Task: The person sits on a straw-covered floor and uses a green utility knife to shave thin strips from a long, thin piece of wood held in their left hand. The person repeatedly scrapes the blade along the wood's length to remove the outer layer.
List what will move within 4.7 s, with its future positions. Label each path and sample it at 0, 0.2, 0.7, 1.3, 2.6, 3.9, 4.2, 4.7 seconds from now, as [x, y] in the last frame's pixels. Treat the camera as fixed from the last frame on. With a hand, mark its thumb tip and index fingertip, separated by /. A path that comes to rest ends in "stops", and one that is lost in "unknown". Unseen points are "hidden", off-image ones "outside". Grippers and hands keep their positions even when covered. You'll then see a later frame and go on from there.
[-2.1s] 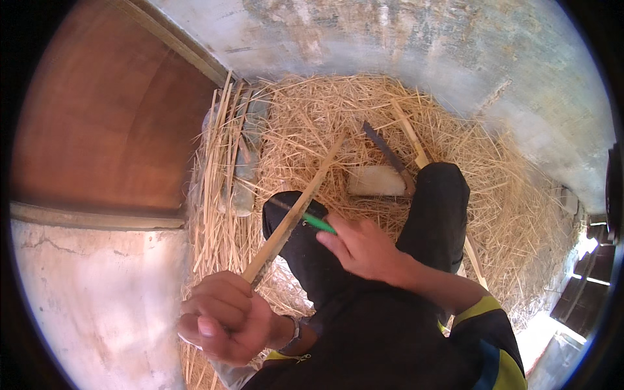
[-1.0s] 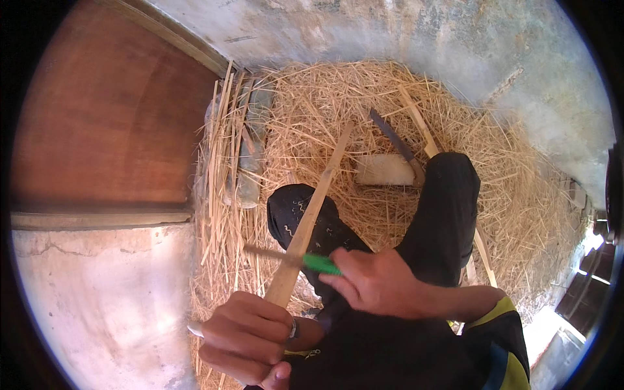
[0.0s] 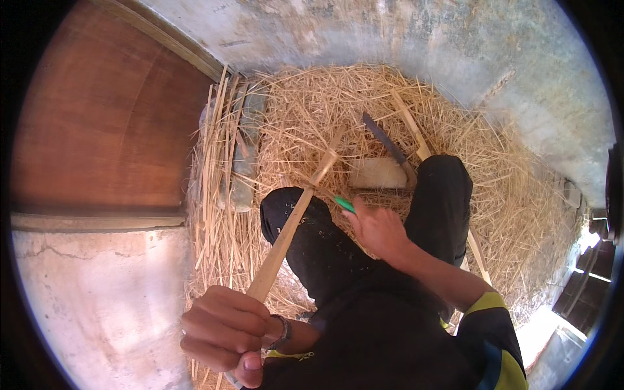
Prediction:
long thin wooden strip: [294, 218] [293, 218] [295, 215] [292, 216] [282, 217] [290, 216] stops
green utility knife: [336, 199] [317, 223] [339, 188] [309, 246] [312, 224] [302, 244] [309, 241] [324, 206]
left hand: [257, 353]/[227, 350] [249, 352]/[218, 348] [250, 355]/[222, 349] [214, 348]/[231, 352] [171, 327]/[199, 337] [226, 348]/[222, 348] [250, 351]/[220, 348] [261, 354]/[229, 351]
right hand: [340, 223]/[353, 217] [336, 230]/[348, 223] [346, 201]/[358, 198] [326, 257]/[337, 242] [322, 247]/[335, 236] [321, 254]/[334, 244] [326, 248]/[340, 240] [336, 229]/[348, 223]

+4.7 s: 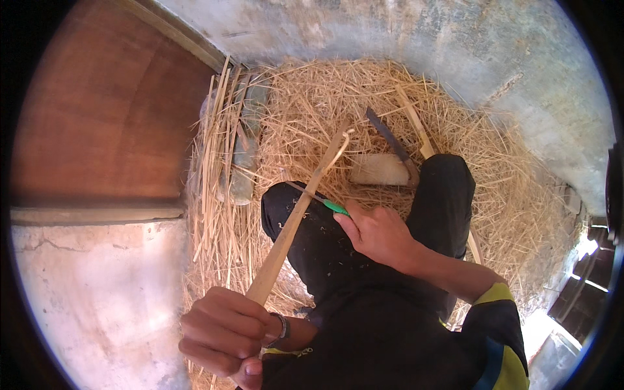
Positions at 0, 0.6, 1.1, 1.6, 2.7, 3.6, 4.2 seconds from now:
long thin wooden strip: [294, 220] [298, 224] [295, 215] [287, 217] [281, 220] [289, 233] [293, 224]
green utility knife: [327, 203] [350, 201] [339, 208] [322, 236] [316, 217] [341, 193] [320, 249]
left hand: [263, 359]/[228, 353] [280, 356]/[244, 350] [274, 358]/[243, 353] [285, 365]/[250, 357] [255, 354]/[224, 348] [271, 361]/[246, 355] [271, 364]/[240, 354]
right hand: [338, 227]/[351, 221] [351, 218]/[364, 212] [349, 217]/[359, 213] [345, 239]/[355, 232] [329, 226]/[340, 216] [345, 208]/[359, 205] [335, 257]/[347, 249]

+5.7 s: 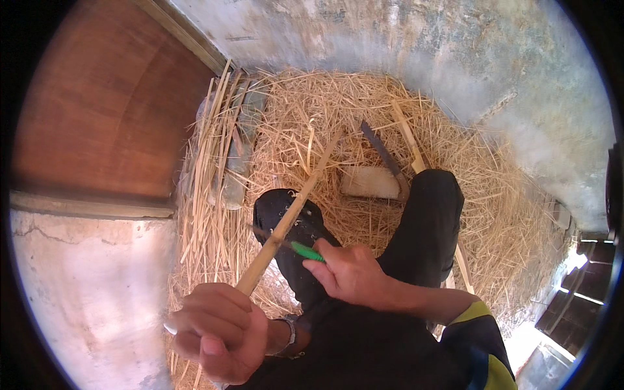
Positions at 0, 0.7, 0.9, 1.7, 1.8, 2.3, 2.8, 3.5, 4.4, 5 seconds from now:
long thin wooden strip: [289, 218] [285, 221] [278, 223] [275, 231] [274, 229] [285, 227] [292, 218] [279, 222] [276, 223] [273, 223]
green utility knife: [296, 248] [324, 210] [310, 217] [336, 193] [328, 198] [307, 247] [314, 226] [308, 226] [315, 215] [332, 188]
left hand: [200, 339]/[223, 344] [200, 333]/[214, 343] [196, 330]/[212, 342] [204, 331]/[215, 345] [209, 332]/[217, 343] [192, 337]/[220, 345] [197, 334]/[221, 346] [168, 329]/[198, 336] [167, 328]/[195, 335] [172, 326]/[201, 340]
right hand: [312, 249]/[326, 240] [327, 231]/[342, 227] [327, 229]/[341, 223] [341, 201]/[354, 202] [337, 209]/[349, 213] [317, 266]/[328, 257] [317, 257]/[329, 247] [310, 256]/[323, 251] [317, 234]/[333, 229] [333, 208]/[348, 206]

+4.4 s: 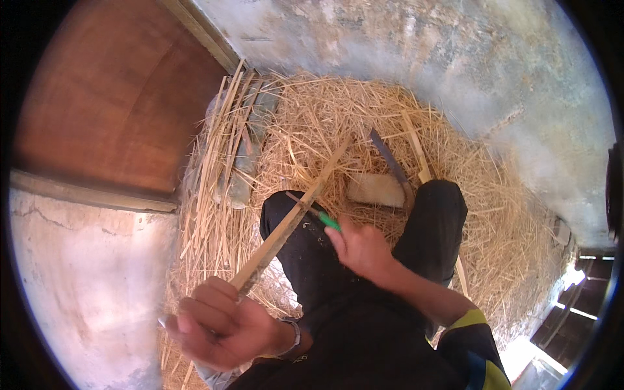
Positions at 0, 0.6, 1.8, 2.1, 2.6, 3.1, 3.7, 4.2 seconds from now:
long thin wooden strip: [290, 221] [288, 221] [301, 222] [309, 220] [308, 216] [309, 215] [303, 221] [298, 217]
green utility knife: [323, 217] [341, 192] [323, 230] [328, 231] [310, 246] [318, 227] [327, 220] [318, 227]
left hand: [173, 321]/[201, 329] [178, 319]/[207, 335] [256, 349]/[223, 350] [258, 346]/[228, 346] [247, 349]/[230, 348] [206, 338]/[231, 345] [189, 333]/[219, 341] [172, 322]/[201, 334]
right hand: [324, 236]/[339, 232] [341, 211]/[355, 210] [327, 256]/[342, 249] [332, 250]/[345, 245] [325, 261]/[337, 251] [322, 258]/[337, 253] [327, 244]/[337, 237] [318, 250]/[330, 244]

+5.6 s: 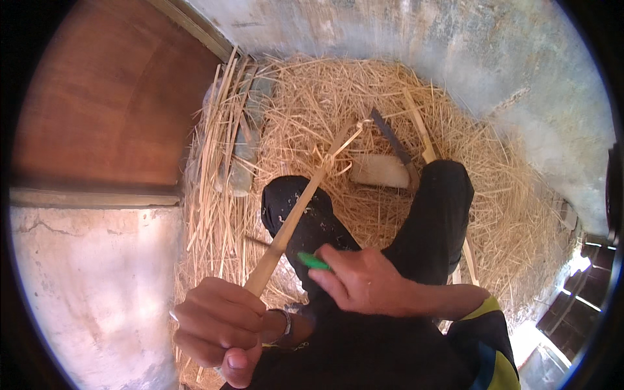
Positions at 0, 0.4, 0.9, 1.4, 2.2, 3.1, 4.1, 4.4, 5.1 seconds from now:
long thin wooden strip: [297, 212] [293, 217] [294, 212] [292, 218] [285, 215] [279, 220] [281, 222] [286, 222] [280, 222]
green utility knife: [303, 257] [334, 207] [304, 253] [310, 232] [317, 202] [324, 198] [310, 227] [315, 223] [340, 195]
left hand: [234, 359]/[217, 350] [231, 357]/[216, 350] [183, 338]/[212, 341] [173, 334]/[205, 341] [162, 317]/[198, 335] [159, 313]/[190, 323] [167, 321]/[198, 334] [170, 324]/[203, 334] [167, 324]/[203, 338]
right hand: [318, 266]/[329, 252] [328, 244]/[341, 234] [315, 259]/[325, 246] [320, 244]/[331, 235] [317, 223]/[329, 215] [325, 220]/[339, 214] [312, 252]/[326, 242] [314, 247]/[328, 238] [342, 207]/[353, 200]

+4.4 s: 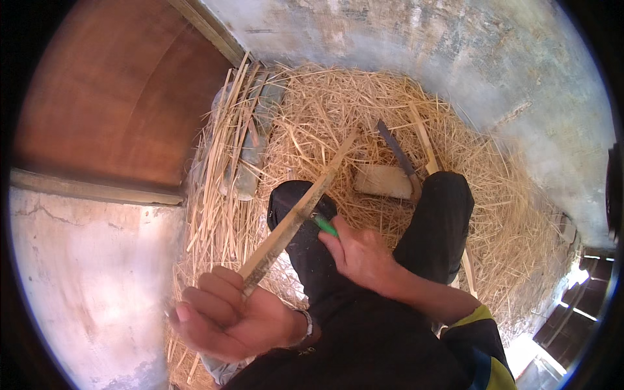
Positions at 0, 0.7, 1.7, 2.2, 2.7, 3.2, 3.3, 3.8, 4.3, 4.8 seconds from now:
long thin wooden strip: [296, 216] [290, 217] [256, 175] [234, 124] [246, 125] [275, 116] [277, 119] [342, 123] [395, 105] [390, 127]
green utility knife: [321, 222] [345, 197] [368, 229] stops
machete with dark blade: [399, 153] [399, 153] [385, 153] [398, 69] [336, 88] [348, 124] [353, 99] [358, 159] [347, 126] [363, 142]
left hand: [174, 312]/[207, 326] [170, 313]/[206, 330] [131, 206]/[172, 244] [136, 53]/[143, 117] [157, 37]/[150, 118] [161, 51]/[152, 137] [147, 61]/[146, 141] [109, 100]/[163, 169] [164, 15]/[259, 40] [154, 53]/[235, 125]
right hand: [318, 247]/[332, 239] [346, 211]/[357, 204] [388, 170]/[392, 171] [403, 180]/[392, 176] [370, 210]/[376, 214] [389, 183]/[378, 210] [381, 204]/[369, 216] [377, 188]/[375, 209] [383, 207]/[380, 220] [391, 185]/[390, 211]

